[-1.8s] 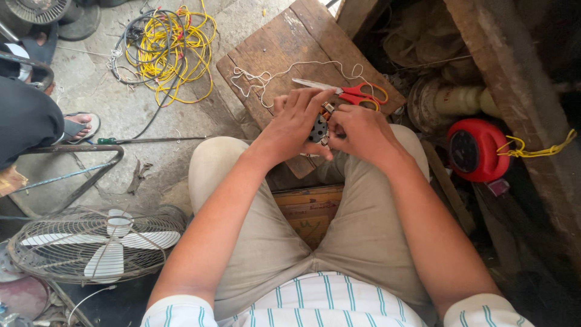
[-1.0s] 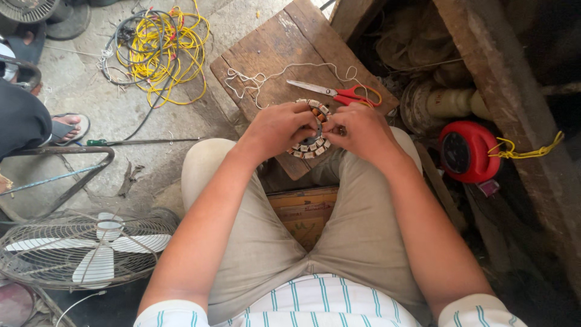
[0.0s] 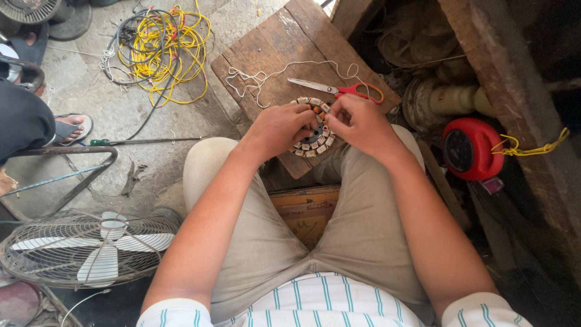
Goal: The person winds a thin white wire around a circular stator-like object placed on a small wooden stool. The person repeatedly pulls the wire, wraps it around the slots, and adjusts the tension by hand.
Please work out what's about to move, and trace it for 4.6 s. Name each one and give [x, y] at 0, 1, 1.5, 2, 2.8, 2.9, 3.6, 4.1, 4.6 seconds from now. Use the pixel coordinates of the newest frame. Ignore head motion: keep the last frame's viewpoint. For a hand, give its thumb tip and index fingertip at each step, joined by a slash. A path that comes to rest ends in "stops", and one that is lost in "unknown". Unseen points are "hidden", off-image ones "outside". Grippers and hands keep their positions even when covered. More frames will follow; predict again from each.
thin white wire: [283, 69] [287, 90] [311, 52] [294, 55] [295, 55] [295, 55] [295, 56] [293, 52] [294, 51]
left hand: [310, 135]/[311, 126] [323, 141]/[320, 127] [226, 52]/[216, 44] [252, 76]/[238, 61] [240, 58]/[242, 57] [222, 51]/[218, 38] [304, 108]/[304, 102] [310, 119]/[309, 113] [309, 122]/[308, 116]
right hand: [325, 122]/[331, 119] [385, 108]/[342, 119] [478, 56]/[440, 94] [380, 86]/[404, 77] [334, 114]/[337, 106] [333, 118]/[336, 110] [329, 128]/[333, 122] stops

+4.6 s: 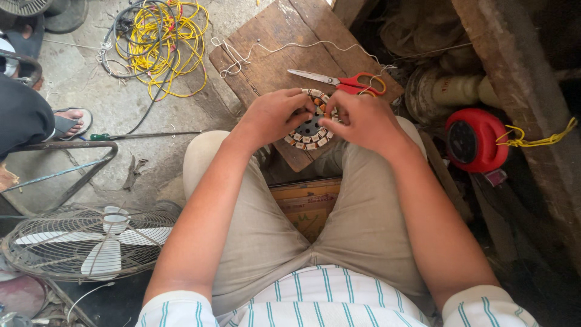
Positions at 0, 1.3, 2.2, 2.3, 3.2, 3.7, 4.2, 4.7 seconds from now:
thin white wire: [292, 44] [292, 43] [317, 51] [313, 43] [284, 66] [276, 67] [282, 67] [269, 60]
left hand: [308, 116]/[307, 110] [308, 121]/[308, 110] [262, 58]/[257, 76] [234, 44]/[243, 63] [302, 125]/[302, 111] [233, 49]/[219, 37] [282, 79]/[274, 60] [292, 92]/[290, 84]
right hand: [325, 124]/[334, 115] [318, 134]/[332, 118] [460, 49]/[431, 31] [457, 46]/[436, 29] [359, 73]/[361, 67] [328, 129]/[331, 121] [328, 118]/[332, 109] [325, 117]/[327, 105]

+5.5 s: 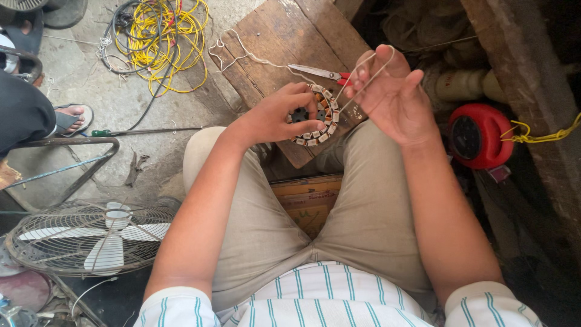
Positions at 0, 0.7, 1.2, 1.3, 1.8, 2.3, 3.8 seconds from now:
thin white wire: [271, 64] [314, 36] [303, 38] [298, 63] [273, 71] [272, 70] [269, 70]
left hand: [320, 130]/[312, 121] [262, 57]/[256, 43] [193, 44]/[183, 27] [231, 60]/[226, 58] [299, 122]/[298, 107] [236, 55]/[222, 32] [309, 123]/[312, 107]
right hand: [418, 75]/[378, 66] [478, 54]/[426, 114] [446, 37]/[422, 48] [397, 58]/[393, 61] [339, 104]/[347, 96] [332, 124]/[336, 117] [328, 124]/[330, 116]

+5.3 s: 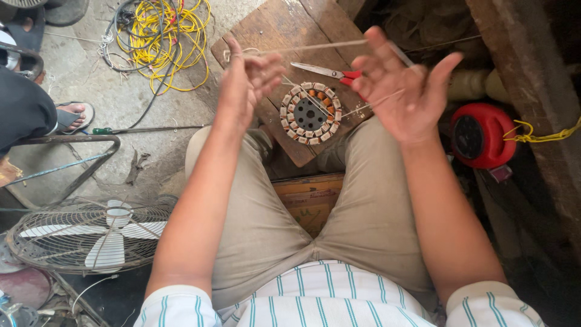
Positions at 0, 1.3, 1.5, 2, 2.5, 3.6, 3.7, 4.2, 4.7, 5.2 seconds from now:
thin white wire: [313, 46] [277, 57] [273, 55] [282, 62] [272, 53] [272, 52] [271, 51] [270, 52] [306, 28] [309, 25]
left hand: [229, 42]/[254, 62] [226, 40]/[225, 44] [231, 44]/[216, 23] [279, 67]/[274, 62] [306, 96]/[305, 82] [314, 117]/[314, 99] [310, 114]/[313, 96] [320, 128]/[324, 109] [215, 34]/[224, 41] [191, 38]/[162, 13]
right hand: [459, 54]/[409, 113] [329, 98]/[334, 94] [331, 125]/[334, 117] [330, 125]/[336, 120] [330, 126]/[333, 117] [322, 126]/[324, 105] [327, 130]/[330, 113] [369, 86]/[325, 100] [487, 40]/[436, 85] [459, 32]/[447, 25]

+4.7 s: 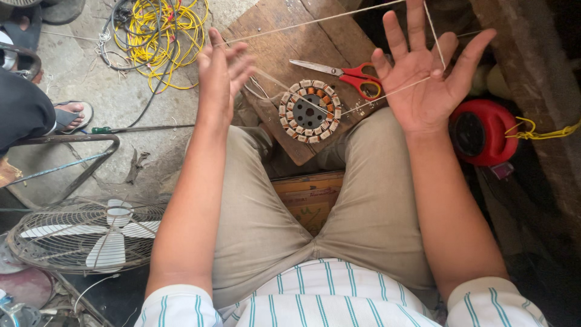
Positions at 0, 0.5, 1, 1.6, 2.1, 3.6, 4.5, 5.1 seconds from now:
thin white wire: [304, 24] [307, 21] [300, 53] [284, 55] [292, 52] [270, 60] [256, 80] [261, 63]
left hand: [211, 31]/[221, 38] [187, 36]/[157, 11] [282, 82]/[280, 58] [238, 62]/[231, 57] [296, 96]/[293, 75] [322, 126]/[323, 111] [207, 35]/[182, 20] [289, 103]/[283, 90]
right hand: [489, 34]/[436, 81] [461, 27]/[448, 20] [424, 53]/[447, 35] [334, 99]/[336, 89] [332, 121]/[337, 116] [370, 81]/[337, 111] [423, 34]/[421, 31] [425, 37]/[397, 44]

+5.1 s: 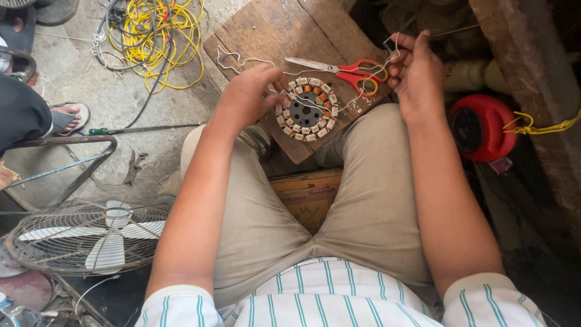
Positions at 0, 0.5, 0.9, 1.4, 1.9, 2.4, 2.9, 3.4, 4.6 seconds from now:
thin white wire: [259, 61] [263, 61] [271, 65] [281, 71] [273, 66] [272, 63] [277, 67] [274, 63] [296, 50]
left hand: [288, 101]/[281, 88] [280, 90]/[273, 84] [225, 39]/[228, 43] [280, 86]/[273, 62] [226, 37]/[212, 28] [277, 83]/[263, 83] [279, 88]/[267, 46] [306, 120]/[315, 99] [226, 39]/[193, 19]
right hand: [425, 32]/[397, 40] [411, 49]/[424, 45] [396, 42]/[403, 30] [329, 122]/[332, 114] [328, 103]/[334, 95] [331, 114]/[336, 108] [321, 114]/[327, 106] [322, 125]/[324, 119] [416, 37]/[416, 34]

